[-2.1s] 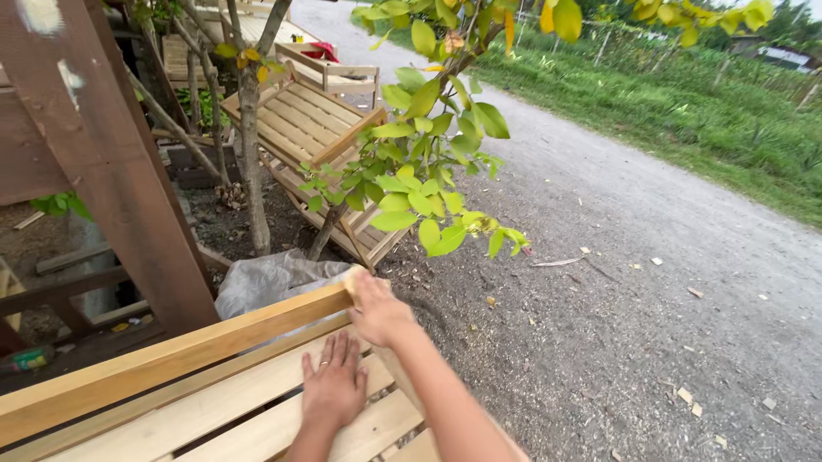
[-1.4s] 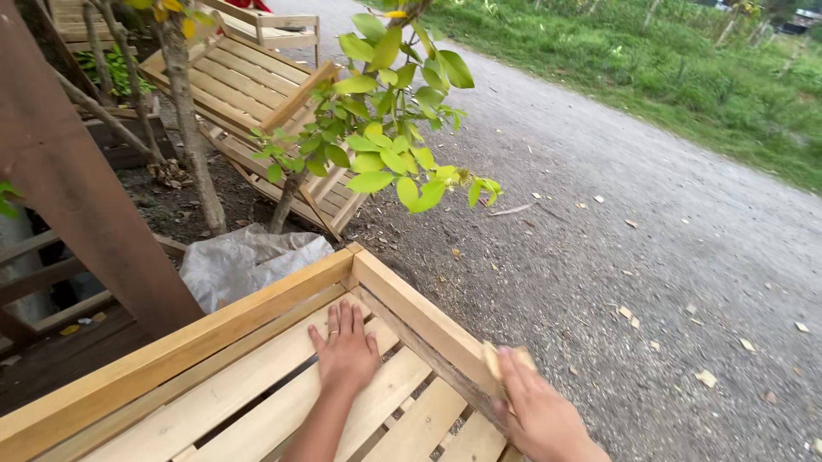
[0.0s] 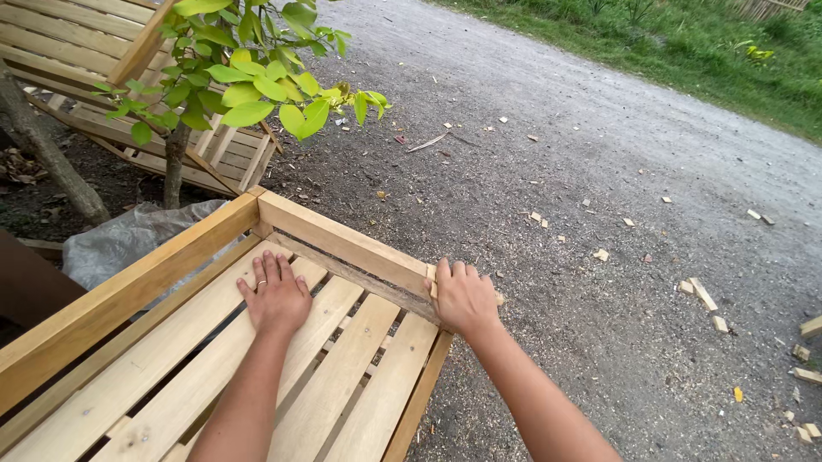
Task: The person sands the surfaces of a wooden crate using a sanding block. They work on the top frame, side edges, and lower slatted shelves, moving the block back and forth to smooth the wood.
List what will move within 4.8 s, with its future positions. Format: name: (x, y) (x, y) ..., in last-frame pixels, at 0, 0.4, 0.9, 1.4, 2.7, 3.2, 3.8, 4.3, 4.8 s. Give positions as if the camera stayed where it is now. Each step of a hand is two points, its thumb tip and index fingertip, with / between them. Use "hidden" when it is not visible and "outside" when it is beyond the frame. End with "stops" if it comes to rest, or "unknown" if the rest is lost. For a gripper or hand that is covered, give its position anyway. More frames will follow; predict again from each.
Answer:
folded tan and black sandpaper: (437, 280) (463, 281) (408, 285) (396, 254) (271, 216) (250, 203) (241, 207) (363, 260) (360, 273)
left hand: (299, 279)/(277, 253) (361, 270)/(335, 249) (367, 313)/(346, 294) (383, 279)/(360, 265) (286, 209)/(252, 223) (267, 199)/(224, 208) (254, 194)/(223, 210) (378, 257)/(328, 249) (379, 267)/(333, 278)
right hand: (431, 281)/(447, 262) (438, 317)/(451, 274) (410, 330)/(403, 297) (417, 283)/(388, 281) (405, 261)/(389, 256) (403, 267)/(384, 266) (398, 266)/(386, 267) (402, 266)/(395, 269) (408, 267)/(393, 263)

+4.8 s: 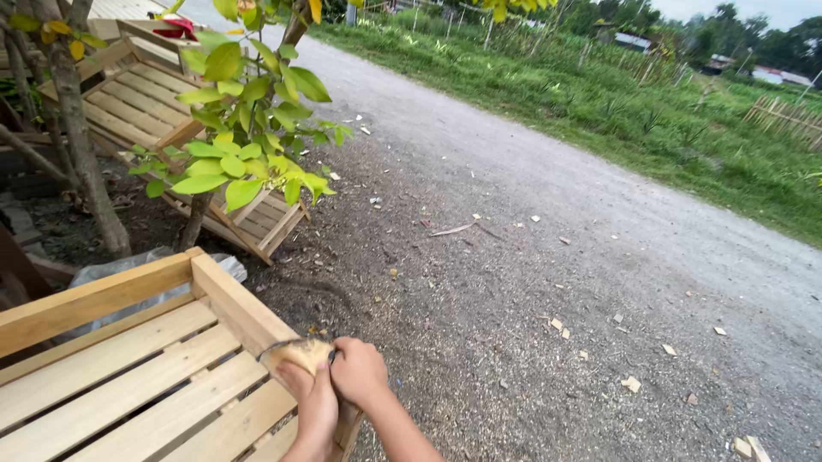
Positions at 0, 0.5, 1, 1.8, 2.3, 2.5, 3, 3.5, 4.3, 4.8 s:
folded tan and black sandpaper: (299, 355) (304, 361) (318, 372) (248, 302) (224, 283) (296, 364) (263, 322) (210, 275) (241, 307) (210, 277)
left hand: (319, 352)/(272, 355) (323, 361)/(286, 366) (346, 372)/(294, 373) (275, 308)/(218, 304) (258, 292)/(203, 280) (323, 353)/(277, 340) (296, 323)/(234, 312) (237, 273)/(180, 267) (265, 312)/(222, 302) (233, 288)/(192, 279)
right hand: (341, 357)/(331, 350) (347, 351)/(337, 339) (355, 323)/(355, 307) (326, 350)/(327, 342) (315, 357)/(317, 347) (325, 351)/(319, 347) (326, 353)/(326, 354) (334, 360)/(330, 360) stops

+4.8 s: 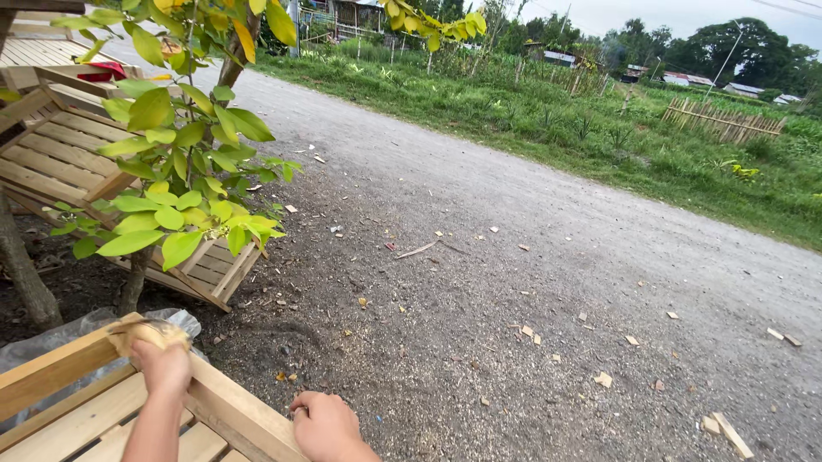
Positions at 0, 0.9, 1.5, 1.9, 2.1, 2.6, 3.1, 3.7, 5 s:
folded tan and black sandpaper: (152, 336) (233, 375) (258, 393) (148, 320) (187, 349) (252, 411) (298, 420) (271, 437) (290, 458)
left hand: (179, 344)/(130, 341) (252, 375)/(194, 374) (282, 391)/(218, 385) (177, 314)/(129, 316) (216, 347)/(158, 347) (279, 428)/(239, 414) (307, 429)/(281, 409) (225, 397)/(194, 387) (236, 402)/(194, 392)
right hand: (300, 410)/(292, 408) (296, 404)/(287, 405) (299, 401)/(293, 403) (300, 397)/(291, 401) (305, 381)/(292, 381) (286, 372)/(270, 371) (318, 393)/(295, 409) (283, 456)/(270, 423) (287, 451)/outside

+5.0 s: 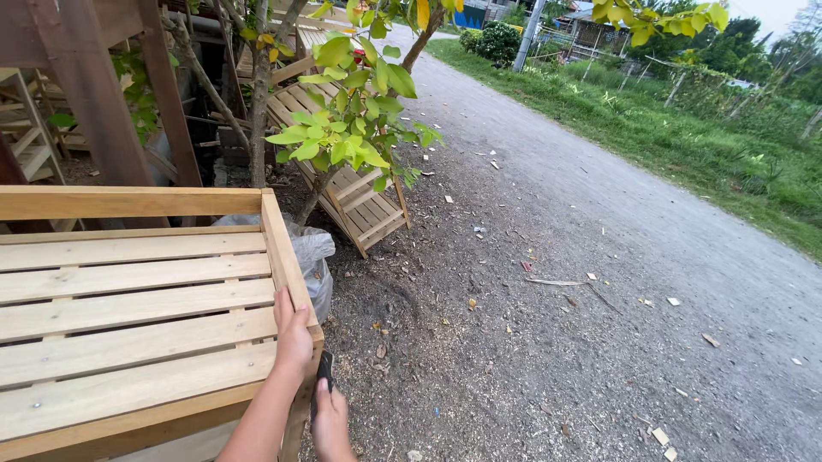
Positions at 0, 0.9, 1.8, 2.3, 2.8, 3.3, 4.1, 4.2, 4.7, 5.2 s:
folded tan and black sandpaper: (324, 372) (325, 358) (330, 342) (308, 369) (284, 275) (282, 275) (289, 278) (284, 261) (274, 238) (267, 234)
left hand: (302, 299)/(283, 278) (301, 305)/(286, 279) (303, 294)/(284, 269) (280, 277)/(266, 261) (263, 261)/(254, 256) (264, 267)/(255, 259) (263, 265)/(253, 255) (263, 266)/(254, 257) (261, 266)/(251, 256) (246, 276)/(243, 270)
right hand: (323, 365)/(305, 375) (325, 366)/(309, 379) (330, 342)/(318, 355) (307, 319)/(292, 313) (289, 282)/(278, 269) (279, 293)/(275, 276) (290, 289)/(270, 288) (283, 269)/(265, 276) (268, 248)/(262, 243) (263, 254)/(262, 247)

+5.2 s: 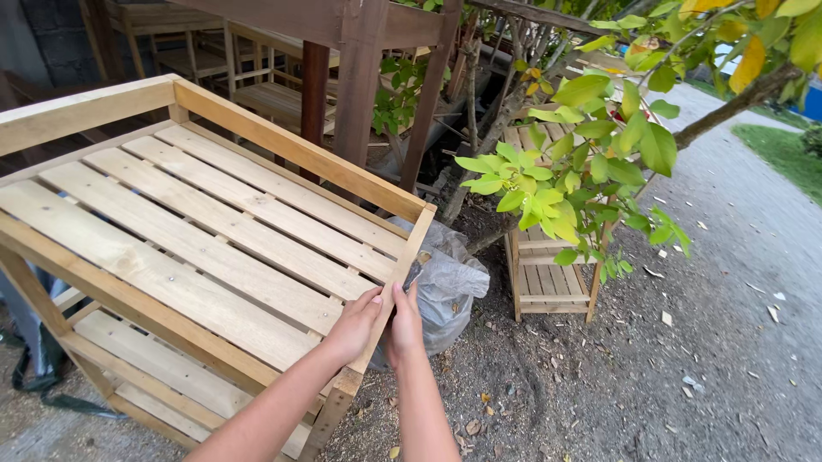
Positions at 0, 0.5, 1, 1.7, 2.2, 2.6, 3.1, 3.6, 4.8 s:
folded tan and black sandpaper: (415, 269) (418, 258) (429, 208) (390, 208) (386, 222) (315, 289) (304, 296) (344, 241) (334, 238)
left hand: (374, 298)/(380, 289) (375, 304)/(382, 290) (365, 296)/(367, 291) (302, 290)/(275, 295) (273, 285)/(253, 282) (264, 284)/(247, 286) (231, 290)/(212, 293) stops
right hand: (397, 288)/(406, 277) (399, 270)/(412, 252) (421, 211)/(413, 207) (376, 217)/(368, 202) (365, 233)/(355, 215) (315, 319)/(298, 304) (300, 331)/(276, 317) (334, 260)/(319, 243) (326, 267)/(320, 250)

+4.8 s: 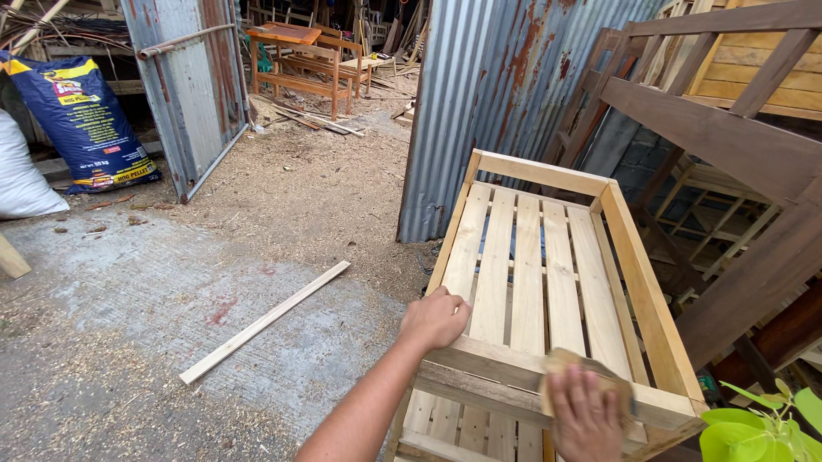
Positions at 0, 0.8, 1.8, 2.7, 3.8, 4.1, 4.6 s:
folded tan and black sandpaper: (588, 384) (475, 359) (469, 348) (660, 396) (603, 370) (670, 383) (637, 375)
left hand: (465, 304)/(460, 307) (471, 314)/(458, 323) (470, 311)/(476, 312) (463, 324)/(456, 326) (453, 317)/(453, 320) (453, 313)/(455, 316) (457, 307)/(456, 308)
right hand: (556, 397)/(558, 370) (465, 385)/(441, 359) (451, 375)/(438, 347) (608, 402)/(650, 383) (559, 370)/(600, 351) (665, 385)/(658, 379) (589, 357)/(602, 381)

